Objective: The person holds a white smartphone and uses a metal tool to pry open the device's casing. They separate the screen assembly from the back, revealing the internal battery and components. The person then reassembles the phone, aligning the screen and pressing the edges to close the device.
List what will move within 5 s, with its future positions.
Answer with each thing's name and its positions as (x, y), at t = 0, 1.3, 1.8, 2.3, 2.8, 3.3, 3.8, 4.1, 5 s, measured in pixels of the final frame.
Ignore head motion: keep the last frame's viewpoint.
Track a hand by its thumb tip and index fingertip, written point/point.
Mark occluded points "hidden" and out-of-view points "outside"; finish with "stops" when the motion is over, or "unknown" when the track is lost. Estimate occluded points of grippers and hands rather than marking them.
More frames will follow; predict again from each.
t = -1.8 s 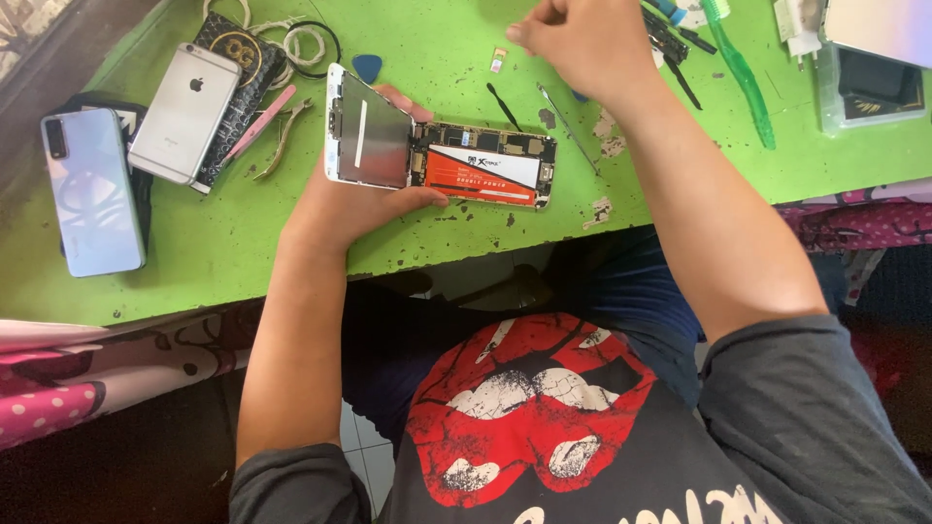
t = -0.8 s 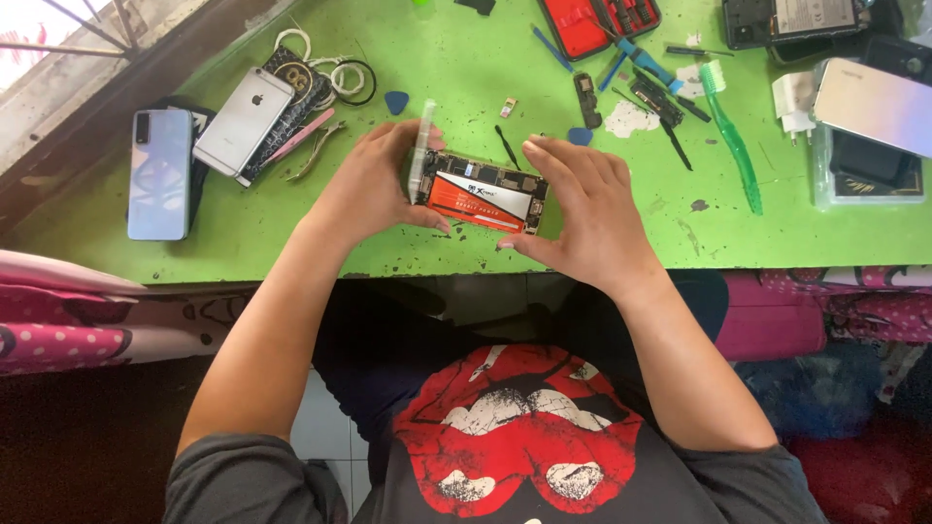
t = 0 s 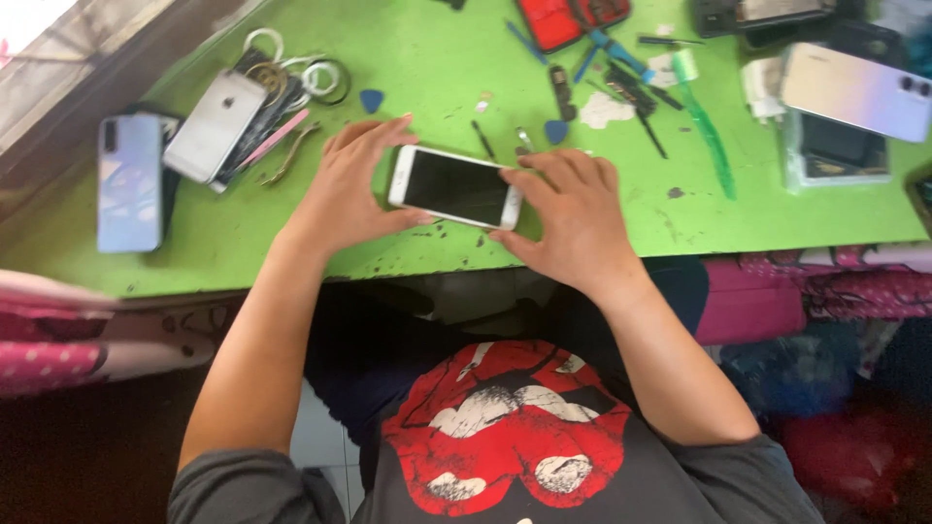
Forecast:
white smartphone: (454, 188) (540, 114) (582, 19) outside outside outside outside outside (590, 4)
left hand: (420, 221)/(409, 122) (507, 121)/(460, 38) (553, 28)/outside (597, 15)/outside (592, 26)/outside (587, 17)/outside (577, 17)/outside (573, 19)/outside (574, 22)/outside
right hand: (502, 235)/(505, 173) (575, 194)/(584, 117) (591, 79)/outside (576, 94)/outside (565, 98)/outside (560, 86)/outside (571, 87)/(579, 21) (576, 80)/(581, 16) (574, 81)/(573, 25)

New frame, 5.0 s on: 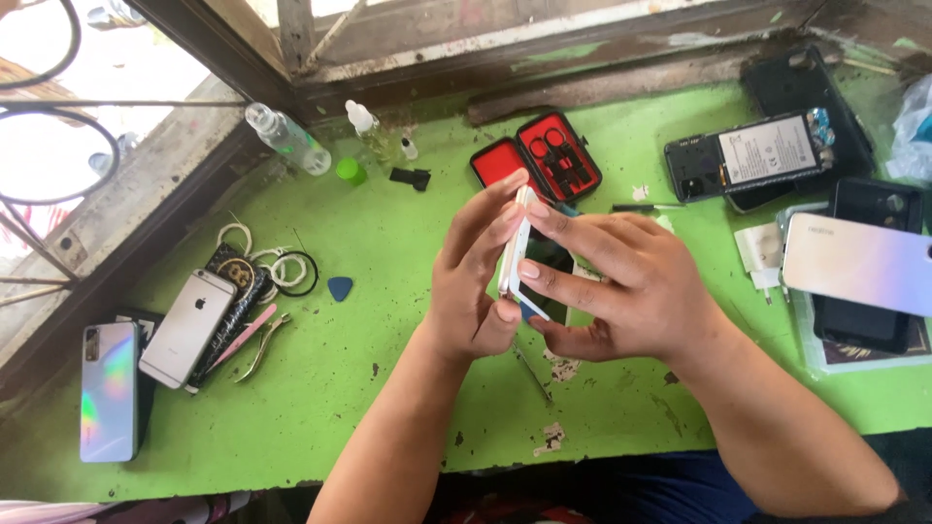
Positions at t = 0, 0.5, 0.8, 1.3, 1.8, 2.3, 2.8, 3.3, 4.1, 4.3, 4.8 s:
white smartphone: (533, 259) (530, 261) (533, 264) (538, 231) (548, 218) (526, 199) (528, 231) (538, 238) (543, 247) (548, 249) (552, 244)
left hand: (510, 303)/(521, 214) (502, 285)/(524, 212) (510, 282)/(526, 213) (504, 255)/(517, 192) (520, 252)/(521, 182) (447, 206)/(469, 160) (481, 242)/(470, 220) (484, 237)/(472, 221) (506, 253)/(479, 236) (512, 253)/(485, 236) (536, 246)/(538, 236)
right hand: (533, 311)/(520, 272) (524, 314)/(517, 262) (530, 311)/(519, 259) (525, 282)/(515, 231) (522, 267)/(511, 220) (575, 230)/(577, 179) (558, 238)/(571, 221) (573, 248)/(585, 234) (571, 260)/(590, 241) (575, 260)/(596, 243) (566, 257)/(593, 250)

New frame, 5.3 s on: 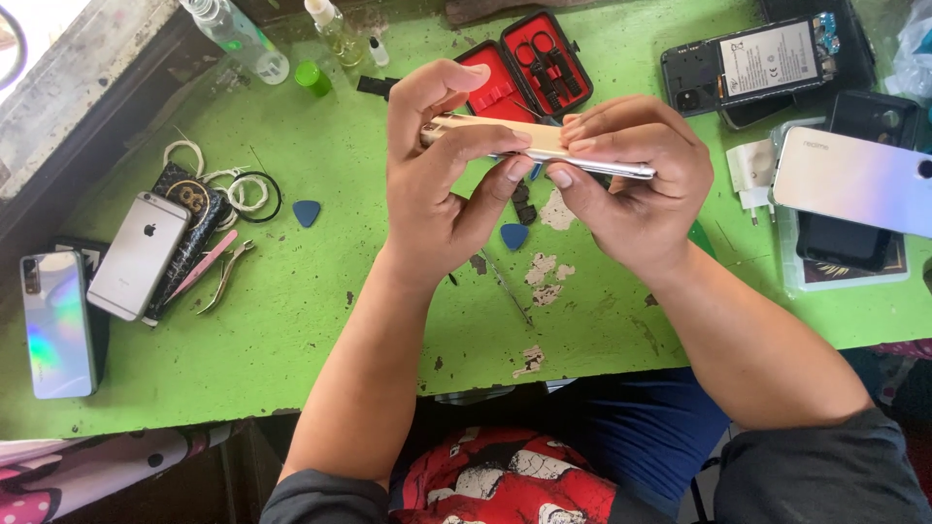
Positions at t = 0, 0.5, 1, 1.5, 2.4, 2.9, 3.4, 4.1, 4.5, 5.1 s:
white smartphone: (537, 146) (536, 146) (531, 147) (534, 99) (504, 124) (508, 132) (511, 134) (505, 132) (502, 134) (551, 118)
left hand: (523, 149)/(524, 139) (521, 148)/(521, 140) (526, 164)/(515, 133) (460, 116)/(473, 106) (475, 131)/(391, 67) (498, 138)/(424, 102) (502, 140)/(427, 121) (523, 133)/(516, 126) (522, 136)/(510, 132) (437, 131)/(462, 92)
right hand: (551, 166)/(581, 152) (552, 164)/(581, 152) (544, 160)/(569, 147) (556, 140)/(565, 123) (548, 143)/(545, 123) (567, 151)/(557, 134) (569, 151)/(561, 137) (573, 143)/(551, 126) (570, 145)/(551, 130) (621, 113)/(631, 97)

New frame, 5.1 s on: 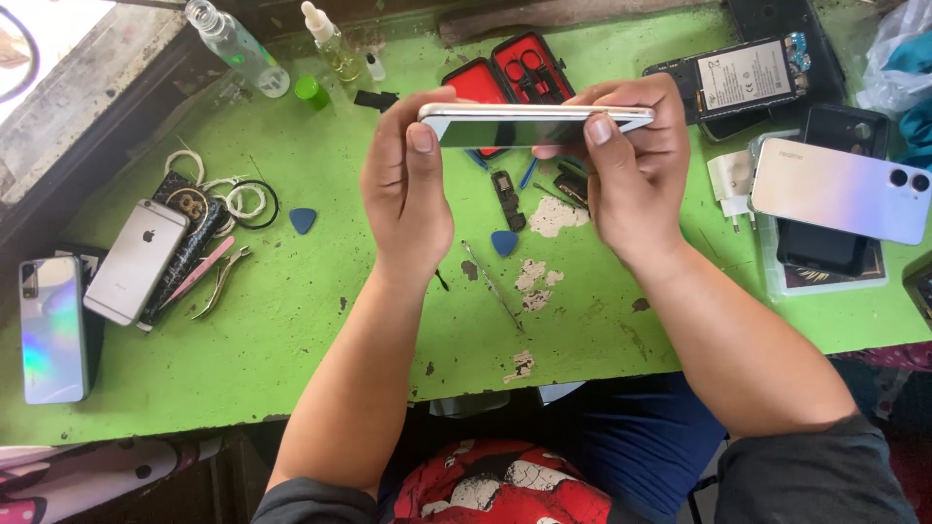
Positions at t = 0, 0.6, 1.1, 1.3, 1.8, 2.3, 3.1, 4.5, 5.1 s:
white smartphone: (532, 125) (523, 135) (525, 150) (525, 152) (514, 153) (509, 149) (486, 136) (559, 95) (521, 141)
left hand: (424, 136)/(448, 101) (475, 145)/(453, 120) (495, 159)/(474, 142) (495, 158)/(475, 149) (507, 165)/(484, 153) (479, 149)/(478, 145) (421, 135)/(419, 129) (504, 150)/(487, 116) (504, 154)/(508, 131)
right hand: (597, 120)/(607, 106) (563, 142)/(599, 130) (543, 152)/(558, 141) (541, 151)/(560, 146) (519, 161)/(534, 134) (535, 156)/(542, 136) (526, 169)/(540, 120) (568, 119)/(578, 93) (531, 146)/(543, 120)

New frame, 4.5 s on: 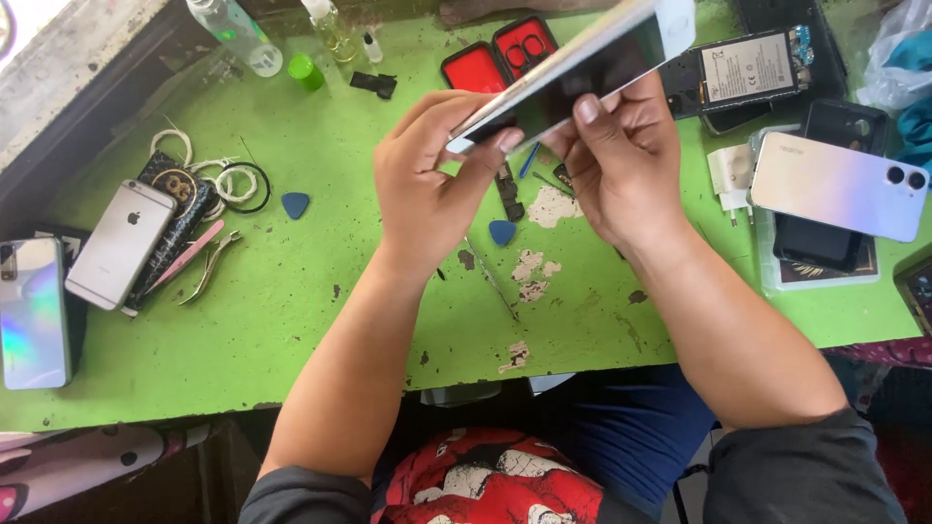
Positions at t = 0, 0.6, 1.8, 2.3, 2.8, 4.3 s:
white smartphone: (568, 80) (527, 127) (525, 121) (529, 122) (524, 121) (518, 126)
left hand: (509, 137)/(494, 100) (510, 140)/(515, 116) (502, 124)/(504, 92) (503, 126)/(513, 113) (512, 128)/(506, 105) (512, 127)/(497, 110)
right hand: (575, 106)/(586, 79) (537, 133)/(551, 106) (565, 130)/(584, 111) (562, 136)/(587, 118) (550, 133)/(568, 122) (559, 127)/(549, 119)

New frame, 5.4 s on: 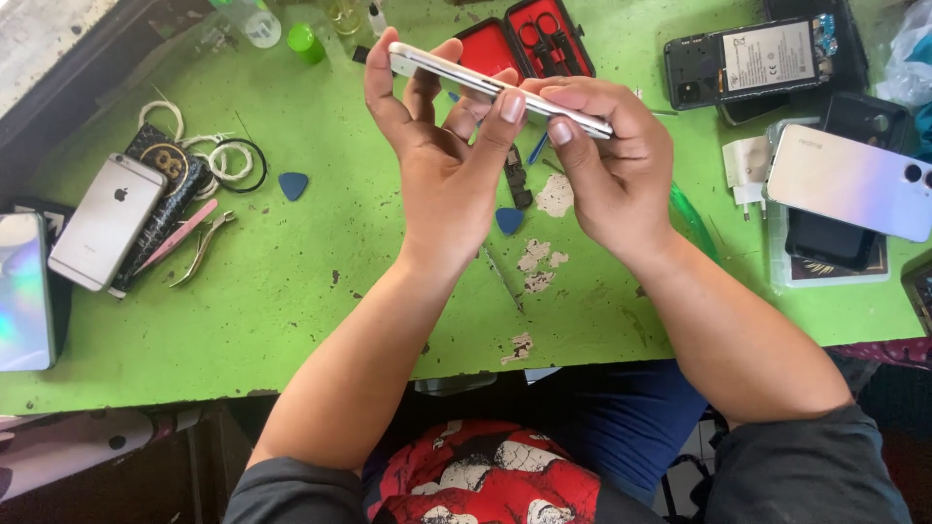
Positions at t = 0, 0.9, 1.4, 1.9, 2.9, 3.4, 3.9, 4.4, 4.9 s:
white smartphone: (498, 93) (490, 88) (491, 90) (495, 87) (481, 80) (463, 72) (485, 98) (485, 98) (480, 89)
left hand: (513, 110)/(395, 40) (515, 102)/(402, 37) (517, 108)/(398, 42) (536, 118)/(396, 42) (503, 99)/(369, 36) (510, 106)/(371, 29) (518, 109)/(407, 9) (516, 108)/(412, 15) (525, 109)/(414, 17)
right hand: (557, 122)/(546, 100) (578, 107)/(533, 87) (546, 123)/(532, 95) (563, 117)/(540, 88) (572, 122)/(541, 85) (540, 137)/(513, 81) (544, 134)/(505, 97) (545, 134)/(506, 99) (536, 135)/(512, 140)

